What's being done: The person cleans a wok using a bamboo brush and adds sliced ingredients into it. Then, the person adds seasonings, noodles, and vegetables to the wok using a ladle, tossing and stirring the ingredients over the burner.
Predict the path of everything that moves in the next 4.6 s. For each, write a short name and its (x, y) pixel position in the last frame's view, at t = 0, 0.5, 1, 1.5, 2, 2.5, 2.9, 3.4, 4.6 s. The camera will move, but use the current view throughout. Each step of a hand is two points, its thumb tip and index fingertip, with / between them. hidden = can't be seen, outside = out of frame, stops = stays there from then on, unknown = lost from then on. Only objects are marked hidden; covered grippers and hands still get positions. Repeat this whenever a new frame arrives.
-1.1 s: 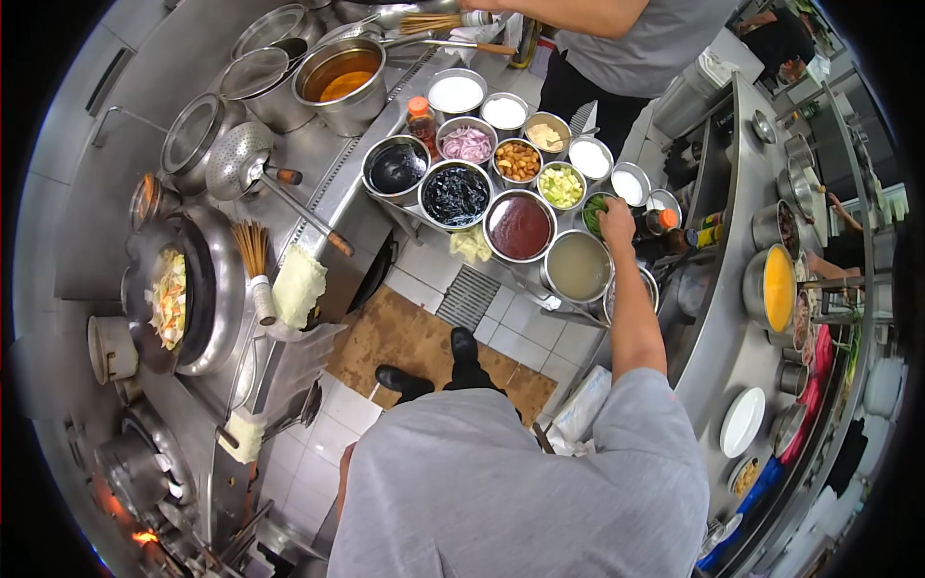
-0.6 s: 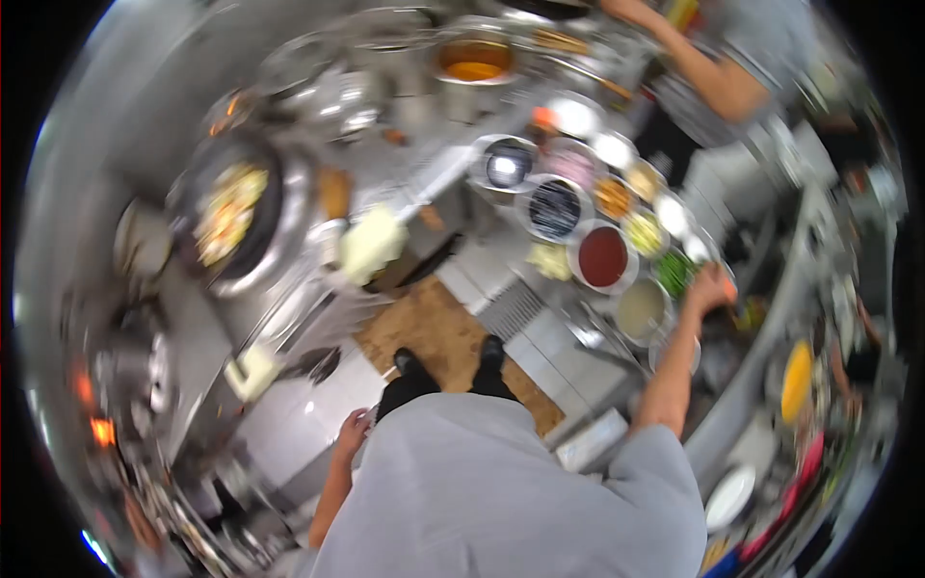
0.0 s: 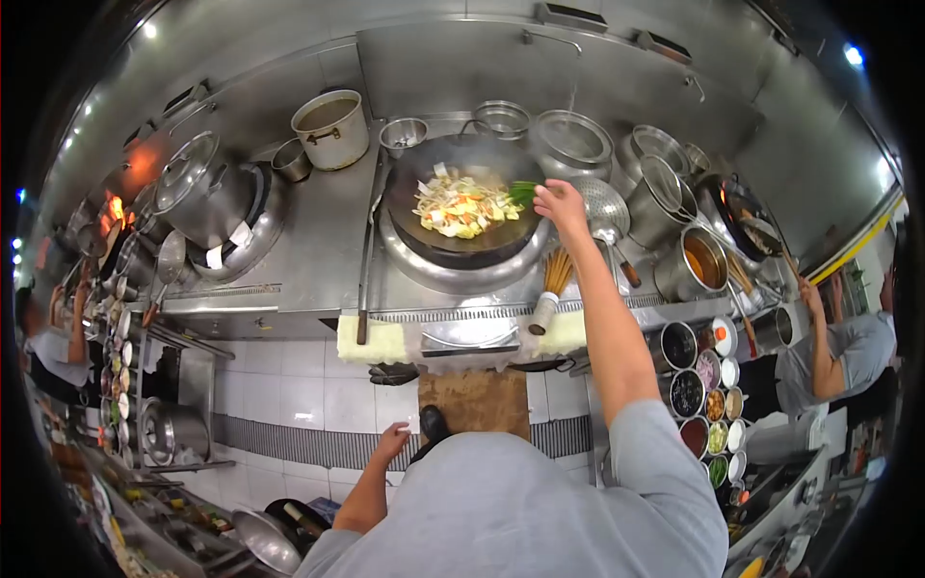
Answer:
large black wok: (462, 198) (462, 198) (462, 198) (468, 193) (465, 202) (466, 195) (459, 217) (463, 191) (461, 190)
long-handled steel ladle: (608, 260) (608, 260) (601, 256) (512, 236) (504, 231) (490, 232) (498, 217) (534, 227) (513, 247)
handful of green scallion pieces: (522, 192) (464, 181) (464, 181) (464, 181) hidden hidden hidden hidden hidden
noodles with sliced vegetables: (462, 204) (462, 204) (462, 204) (469, 198) (466, 201) (472, 199) (472, 180) (462, 196) (461, 204)
left hand: (409, 429)/(409, 423) (361, 442)/(360, 437) (449, 264)/(446, 250) (474, 256)/(461, 259) (476, 268)/(465, 271) (475, 255)/(462, 258) (473, 292)/(458, 295) (468, 253)/(459, 249) (478, 256)/(467, 257)
right hand: (544, 184)/(550, 179) (578, 254)/(587, 237) (590, 315)/(590, 320) (561, 286)/(561, 267) (542, 274)/(539, 248) (543, 272)/(537, 244) (536, 263)/(532, 233) (571, 272)/(570, 244) (542, 303)/(549, 278)

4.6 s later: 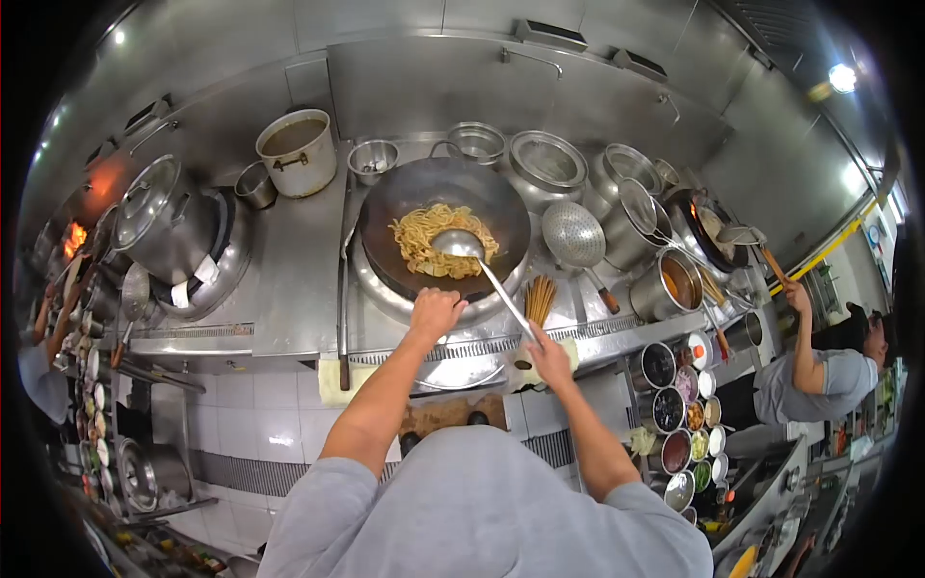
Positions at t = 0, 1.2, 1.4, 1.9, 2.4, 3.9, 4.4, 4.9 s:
long-handled steel ladle: (494, 282) (468, 270) (534, 267) (494, 277) (494, 270) (496, 285) stops
left hand: (466, 301)/(454, 301) (453, 309)/(454, 295) (462, 297)/(455, 295) (471, 300)/(455, 304) (467, 316)/(453, 321) (445, 329)/(452, 295) stops
right hand: (531, 342)/(536, 317) (510, 327)/(512, 304) (563, 332)/(566, 306) (548, 313)/(540, 291) (530, 331)/(535, 305) (520, 348)/(526, 325) stops

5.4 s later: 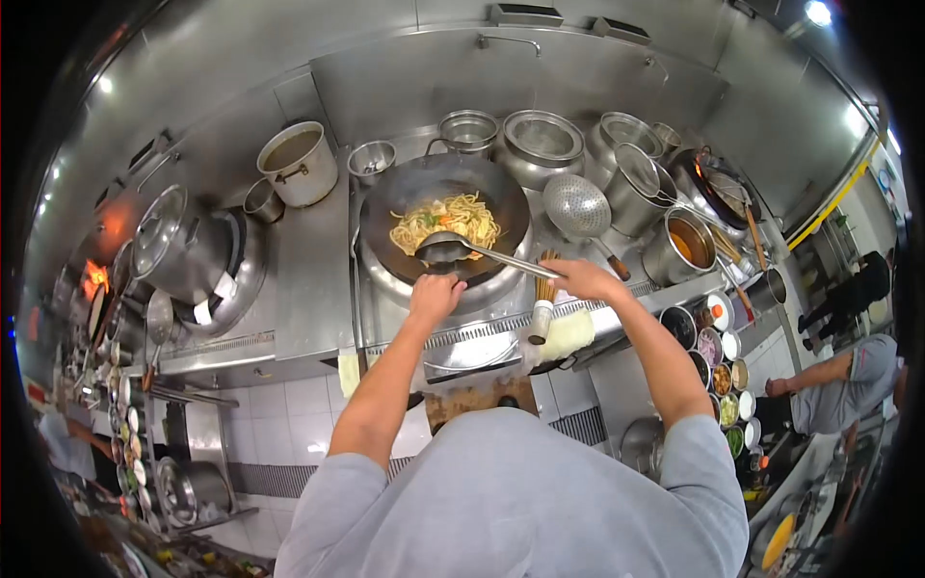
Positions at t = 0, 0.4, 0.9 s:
large black wok: (444, 224) (446, 241) (458, 208)
long-handled steel ladle: (491, 254) (500, 229) (567, 233)
noodles with sliced vegetables: (445, 224) (445, 196) (460, 209)
left hand: (467, 281)/(451, 286) (468, 319)/(454, 325) (464, 295)/(460, 278)
right hand: (551, 282)/(543, 261) (548, 269)/(543, 245) (561, 294)/(574, 274)

